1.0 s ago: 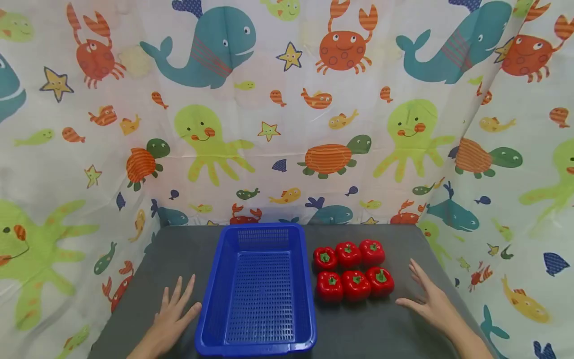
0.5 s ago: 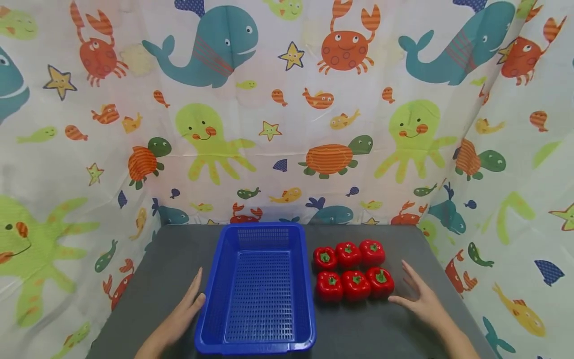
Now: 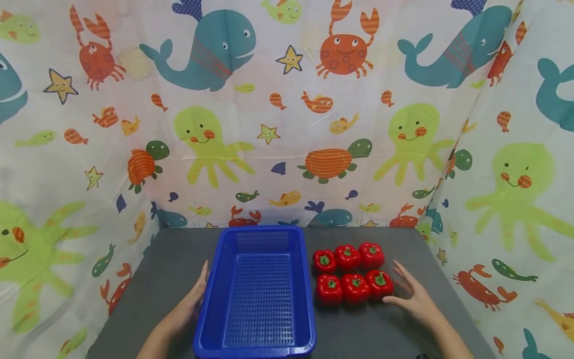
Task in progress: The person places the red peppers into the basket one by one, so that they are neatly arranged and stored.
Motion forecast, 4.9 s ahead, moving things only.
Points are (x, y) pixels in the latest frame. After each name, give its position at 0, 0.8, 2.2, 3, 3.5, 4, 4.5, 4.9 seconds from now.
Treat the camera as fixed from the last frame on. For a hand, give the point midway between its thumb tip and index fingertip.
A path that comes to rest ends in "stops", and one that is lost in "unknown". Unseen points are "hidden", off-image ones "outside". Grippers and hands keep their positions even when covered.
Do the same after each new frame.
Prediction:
red bell pepper: (379, 284) (377, 285) (387, 269) (366, 257) (345, 253) (328, 248) (314, 243) (303, 237)
right hand: (390, 275) (381, 278) (392, 265) (370, 252) (349, 249) (333, 245) (320, 239) (309, 234)

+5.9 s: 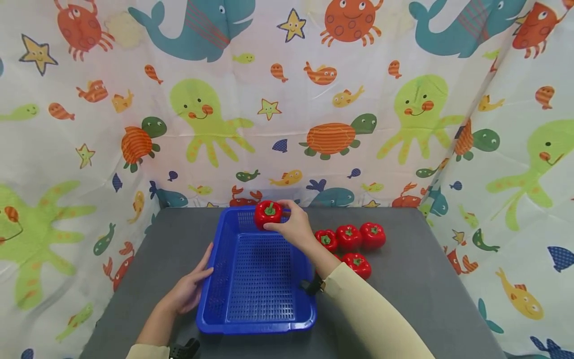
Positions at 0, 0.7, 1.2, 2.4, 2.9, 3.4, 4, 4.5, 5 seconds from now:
red bell pepper: (268, 215) (253, 225) (250, 230) (251, 235) stops
right hand: (274, 212) (259, 222) (255, 228) (259, 221) (266, 207) (289, 210) (322, 219) (343, 235) (357, 248)

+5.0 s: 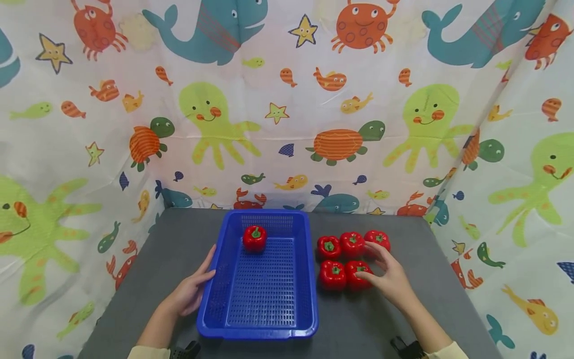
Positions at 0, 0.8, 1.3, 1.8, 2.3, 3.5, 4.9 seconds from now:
red bell pepper: (359, 274) (360, 275) (363, 274) (365, 263) (354, 250) (306, 222) (278, 235)
right hand: (362, 255) (361, 269) (366, 269) (369, 257) (357, 246) (310, 218) (281, 233)

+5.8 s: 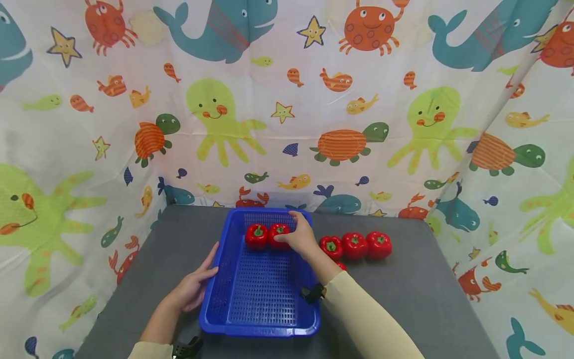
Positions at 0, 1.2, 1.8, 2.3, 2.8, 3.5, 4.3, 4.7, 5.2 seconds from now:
red bell pepper: (343, 266) (343, 266) (343, 266) (333, 273) (335, 269) (329, 246) (285, 231) (268, 238) (256, 252)
right hand: (285, 223) (330, 241) (337, 265) (338, 271) (341, 267) (336, 244) (293, 230) (273, 236) (263, 250)

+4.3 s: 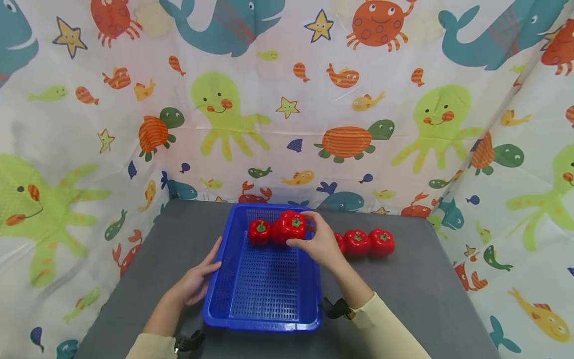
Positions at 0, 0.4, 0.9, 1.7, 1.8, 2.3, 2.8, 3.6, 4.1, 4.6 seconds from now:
red bell pepper: (290, 227) (272, 234) (260, 248) (256, 253) stops
right hand: (297, 226) (277, 232) (266, 246) (263, 252) (263, 251) (277, 242) (309, 234) (382, 221) (387, 233) (387, 236)

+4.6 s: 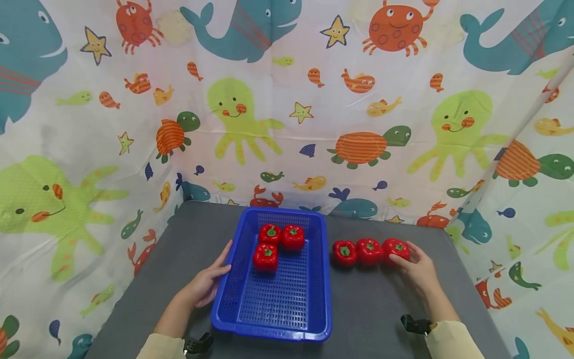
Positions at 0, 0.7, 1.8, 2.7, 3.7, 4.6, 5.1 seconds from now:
red bell pepper: (396, 252) (402, 239) (321, 241) (295, 259) stops
right hand: (401, 245) (410, 233) (323, 236) (297, 255) (291, 260) (311, 247) (354, 231)

